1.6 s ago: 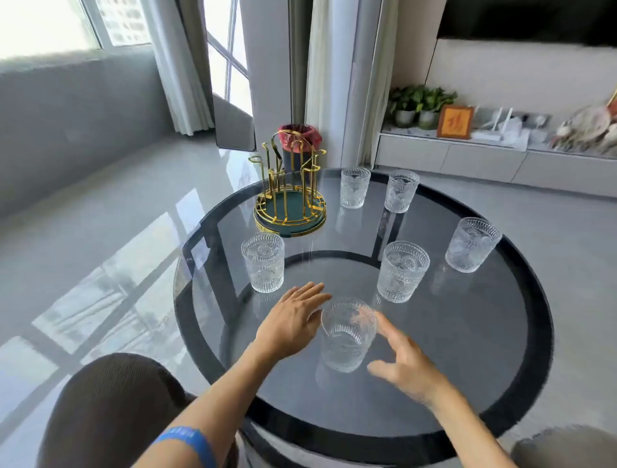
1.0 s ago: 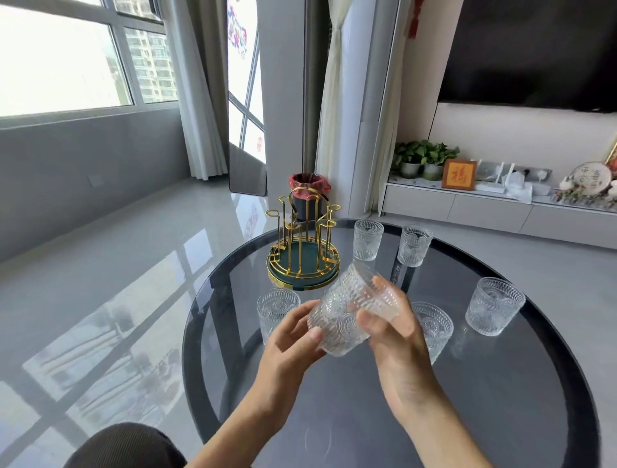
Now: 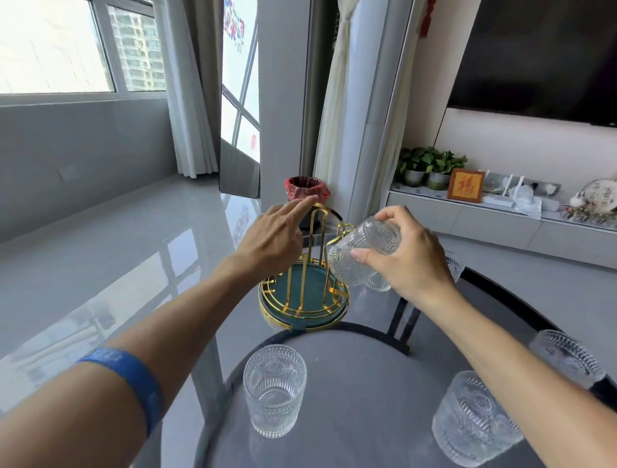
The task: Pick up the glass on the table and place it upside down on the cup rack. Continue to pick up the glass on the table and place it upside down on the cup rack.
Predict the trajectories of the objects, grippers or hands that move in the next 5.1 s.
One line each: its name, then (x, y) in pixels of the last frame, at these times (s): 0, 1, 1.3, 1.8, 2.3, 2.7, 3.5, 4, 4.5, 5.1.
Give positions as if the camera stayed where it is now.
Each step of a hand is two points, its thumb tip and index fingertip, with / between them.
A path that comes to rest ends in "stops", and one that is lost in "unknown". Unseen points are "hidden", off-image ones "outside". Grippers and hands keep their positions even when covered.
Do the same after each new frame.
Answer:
clear ribbed glass: (363, 253) (351, 273) stops
clear ribbed glass: (275, 391) (275, 391) (284, 388) (324, 303) (293, 249) (291, 279) (297, 281) stops
clear ribbed glass: (474, 420) (474, 420) (474, 420) (474, 420) (474, 420) (474, 420) (474, 420) (438, 440) (384, 318) (401, 201)
left hand: (294, 231)/(312, 196) (334, 374)/(307, 300) (312, 396)/(294, 326) (323, 337)/(289, 280) (223, 290)/(235, 280) (219, 287)/(233, 278) (323, 339)/(321, 322) outside/(395, 382) (424, 382)/(384, 304) (329, 214)/(334, 194)
right hand: (351, 252)/(375, 223) (358, 314)/(352, 289) (347, 362)/(349, 345) (324, 283)/(349, 276) (275, 257)/(308, 225) (272, 279)/(301, 257) (391, 375)/(397, 329) (425, 463)/(430, 357) (415, 324)/(358, 336) (409, 179)/(416, 178)

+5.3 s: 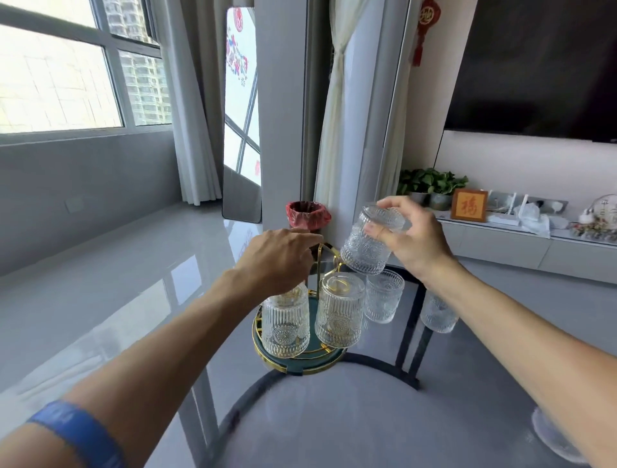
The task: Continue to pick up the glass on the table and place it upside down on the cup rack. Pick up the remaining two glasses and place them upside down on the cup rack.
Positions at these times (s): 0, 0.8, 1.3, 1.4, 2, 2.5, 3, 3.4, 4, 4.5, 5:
clear ribbed glass: (372, 238) (349, 267) stops
clear ribbed glass: (557, 436) (557, 436) (557, 436) (557, 436) (577, 416) (367, 363) (237, 257) (244, 265) (256, 288) stops
left hand: (307, 246)/(324, 233) (303, 250)/(320, 231) (372, 349)/(365, 292) (440, 434)/(434, 362) (444, 451)/(439, 373) (350, 377)/(332, 356) (229, 253)/(208, 232) (256, 267)/(242, 235) (259, 291)/(245, 255) (429, 422)/(414, 355) (421, 400)/(401, 352)
right hand: (363, 227)/(373, 211) (343, 273)/(339, 257) (427, 363)/(412, 324) (466, 413)/(449, 373) (538, 412)/(615, 393) (391, 379)/(385, 344) (340, 215)/(347, 203) (296, 235)/(297, 226) (298, 248)/(299, 229) (453, 331)/(466, 308) (435, 321)/(486, 303)

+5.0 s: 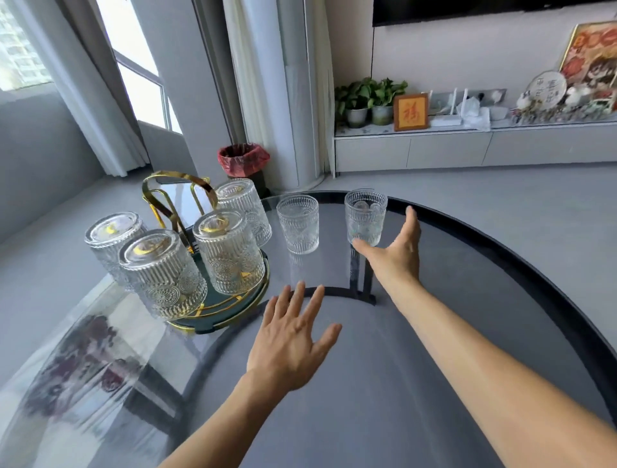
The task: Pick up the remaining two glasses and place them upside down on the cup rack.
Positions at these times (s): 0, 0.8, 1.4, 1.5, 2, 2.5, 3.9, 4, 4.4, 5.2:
clear ribbed glass: (365, 217) (302, 241) (4, 170) (19, 167) (125, 189) (147, 208) stops
clear ribbed glass: (299, 224) (299, 224) (299, 224) (299, 224) (299, 224) (299, 224) (299, 224) (284, 225) (294, 257) (4, 106)
left hand: (336, 324)/(318, 280) (290, 294)/(253, 239) outside (22, 161)/outside (135, 188)/(129, 147) (163, 210)/(155, 180) (303, 361)/(304, 313) (304, 362)/(303, 313) (281, 345)/(282, 319) (79, 110)/(43, 78)
right hand: (353, 240)/(405, 208) (286, 248)/(311, 207) (143, 206)/(147, 162) (144, 211)/(149, 168) (156, 205)/(146, 169) (160, 196)/(146, 168) (278, 230)/(311, 189) (280, 232)/(310, 193) (289, 260)/(326, 220) (171, 216)/(179, 168)

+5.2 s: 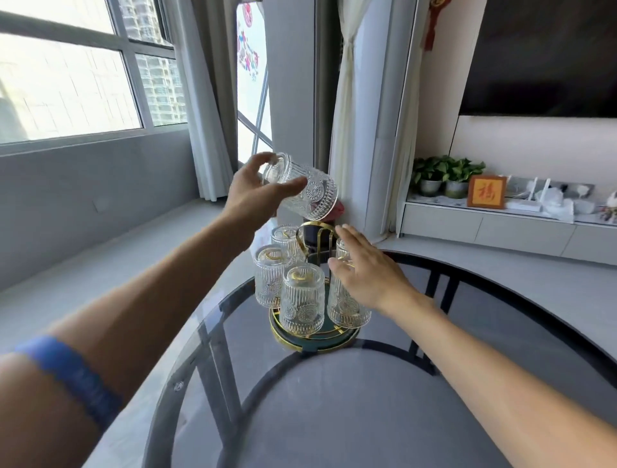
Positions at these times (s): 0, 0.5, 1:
clear ribbed glass: (301, 186) (323, 207) (343, 226)
left hand: (306, 183)/(282, 159) (331, 203)/(324, 176) (334, 223)/(344, 203)

